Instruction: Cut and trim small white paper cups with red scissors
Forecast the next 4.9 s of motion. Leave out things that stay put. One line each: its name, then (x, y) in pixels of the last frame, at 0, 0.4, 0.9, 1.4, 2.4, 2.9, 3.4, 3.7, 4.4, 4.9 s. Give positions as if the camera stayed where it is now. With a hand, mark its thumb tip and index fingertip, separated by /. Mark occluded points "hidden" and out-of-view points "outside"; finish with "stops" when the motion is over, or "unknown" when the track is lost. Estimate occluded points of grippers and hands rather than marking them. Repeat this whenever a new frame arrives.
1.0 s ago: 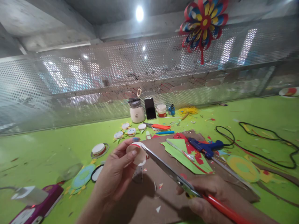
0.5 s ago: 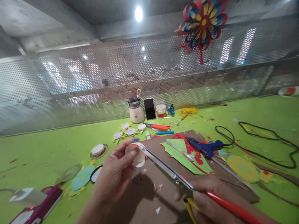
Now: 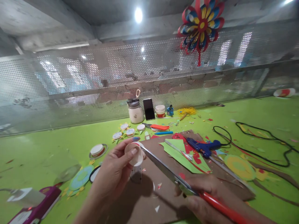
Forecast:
small white paper cup base with red stripe: (135, 154) (135, 154) (133, 161) (141, 161) (146, 165) (153, 175) (160, 163) (162, 160) (158, 158) (157, 153)
large scissors with red and yellow handles: (185, 186) (190, 164) (175, 179) (177, 187) stops
left hand: (139, 149)/(136, 140) (140, 149)/(136, 137) (139, 157)/(142, 137) (149, 159)/(153, 143) (155, 162)/(159, 146) (159, 170)/(166, 151) (154, 148)/(164, 152) (164, 162)/(163, 149) (158, 166)/(159, 146) (156, 158)/(154, 144)
right hand: (190, 198)/(183, 222) (180, 169)/(182, 175) (186, 187)/(176, 175) (178, 180)/(172, 175) (171, 170)/(174, 180) (169, 184)/(158, 174) (166, 174)/(169, 172) (167, 168)/(167, 166) (165, 165)/(165, 163) (166, 161)/(164, 154)

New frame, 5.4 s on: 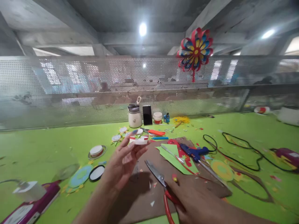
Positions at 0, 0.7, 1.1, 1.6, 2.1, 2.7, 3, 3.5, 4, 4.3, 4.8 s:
small white paper cup base with red stripe: (139, 141) (134, 137) (140, 141) (144, 146) (146, 147) stops
large scissors with red and yellow handles: (164, 185) (176, 164) (178, 160) (180, 162) (180, 164) stops
left hand: (137, 143)/(137, 130) (132, 140)/(132, 132) (137, 142)/(138, 134) (140, 145)/(141, 139) (142, 147)/(146, 141) (142, 145)/(146, 141) (142, 146)/(145, 140) (143, 146)/(145, 142) (143, 146)/(143, 141) (143, 146)/(145, 142) (143, 147)/(145, 142)
right hand: (182, 206)/(171, 191) (183, 180)/(172, 163) (189, 168)/(176, 155) (194, 167)/(178, 157) (196, 168)/(179, 160) (196, 174)/(178, 162) (196, 173)/(178, 163) (197, 171)/(180, 162) (198, 172)/(180, 161) (197, 170)/(180, 162) (196, 169)/(179, 163)

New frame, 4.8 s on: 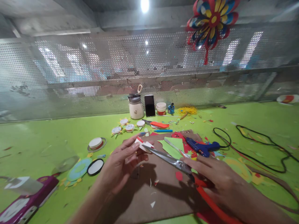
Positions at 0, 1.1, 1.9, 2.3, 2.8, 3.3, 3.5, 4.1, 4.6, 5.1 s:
small white paper cup base with red stripe: (144, 144) (138, 139) (150, 149) (147, 149) (146, 148) (144, 147) (146, 150) (149, 153) (152, 156) (164, 159)
large scissors with red and yellow handles: (187, 169) (176, 170) (179, 179) stops
left hand: (140, 144)/(143, 137) (137, 143)/(134, 125) (150, 154)/(148, 133) (150, 152)/(146, 131) (147, 149)/(147, 133) (139, 147)/(145, 141) (141, 148)/(146, 143) (142, 153)/(146, 138) (143, 157)/(147, 136) (158, 160)/(160, 145)
right hand: (206, 174)/(185, 164) (187, 180)/(175, 168) (150, 153)/(151, 151) (157, 149)/(156, 155) (155, 147)/(156, 153) (171, 140)/(167, 131) (157, 158)/(150, 145) (164, 160)/(159, 142) (163, 152)/(156, 148) (164, 149)/(169, 158)

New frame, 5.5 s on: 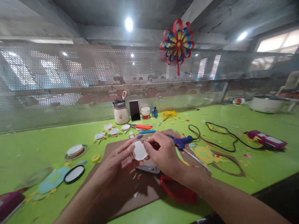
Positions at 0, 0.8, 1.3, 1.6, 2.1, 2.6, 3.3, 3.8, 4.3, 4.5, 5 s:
small white paper cup base with red stripe: (140, 150) (129, 144) (128, 145) (127, 145) (93, 135) (109, 137) (118, 141) stops
thin translucent glue stick: (156, 146) (156, 146) (156, 146) (156, 146) (156, 146) (156, 146) (157, 144) (154, 143) (155, 131) (157, 131) (152, 138)
left hand: (134, 147)/(140, 138) (126, 139)/(132, 136) (124, 141)/(129, 140) (124, 140)/(128, 142) (87, 131)/(93, 130) (101, 130)/(110, 130) (115, 133)/(121, 136) (116, 133)/(121, 136) (115, 134)/(118, 135) stops
right hand: (145, 142)/(148, 149) (144, 145)/(145, 152) (142, 163)/(141, 168) (143, 154)/(144, 160) (159, 132)/(161, 136) (163, 143)/(165, 142) (162, 148)/(164, 145) (160, 146)/(162, 143) (161, 131)/(162, 132) (164, 128)/(164, 130) (157, 133)/(157, 132)

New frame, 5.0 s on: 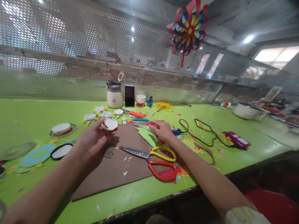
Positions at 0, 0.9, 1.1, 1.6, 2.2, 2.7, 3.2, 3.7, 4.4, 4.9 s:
small white paper cup base with red stripe: (110, 124) (99, 119) (98, 118) (105, 122) (108, 122) (106, 122) (117, 127) (121, 130) (116, 128) (118, 129)
large scissors with red and yellow handles: (149, 156) (149, 156) (149, 156) (152, 136) (142, 134) (140, 140) stops
left hand: (107, 119)/(111, 119) (90, 112)/(102, 112) (89, 113)/(102, 112) (99, 115)/(108, 115) (104, 116)/(109, 116) (101, 116)/(111, 115) (113, 120)/(120, 122) (119, 126)/(123, 126) (114, 122)/(118, 123) (116, 122)/(119, 124)
right hand: (150, 123)/(150, 122) (165, 168)/(154, 157) (166, 169)/(150, 154) (163, 145)/(155, 134) (153, 145)/(147, 136) (149, 146)/(146, 144) (154, 130)/(151, 131) (153, 152)/(153, 153) (150, 156)/(150, 157) (149, 152)/(151, 154)

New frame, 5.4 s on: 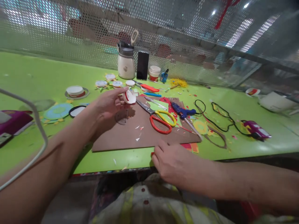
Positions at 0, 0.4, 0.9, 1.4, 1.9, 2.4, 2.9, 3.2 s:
small white paper cup base with red stripe: (130, 97) (130, 97) (132, 99) (134, 95) (139, 102) (140, 106) (139, 102) (137, 100)
left hand: (129, 89)/(130, 93) (130, 88)/(131, 93) (131, 90)/(133, 93) (130, 87)/(138, 88) (136, 95)/(143, 93) (135, 100)/(142, 96) (134, 96)/(144, 92) (134, 96)/(142, 93)
right hand: (162, 163)/(160, 164) (152, 154)/(151, 157) (148, 150)/(155, 151) (158, 118)/(159, 123) (156, 102)/(151, 104) (155, 108)/(151, 108) (157, 108)/(161, 118) (156, 111)/(154, 114)

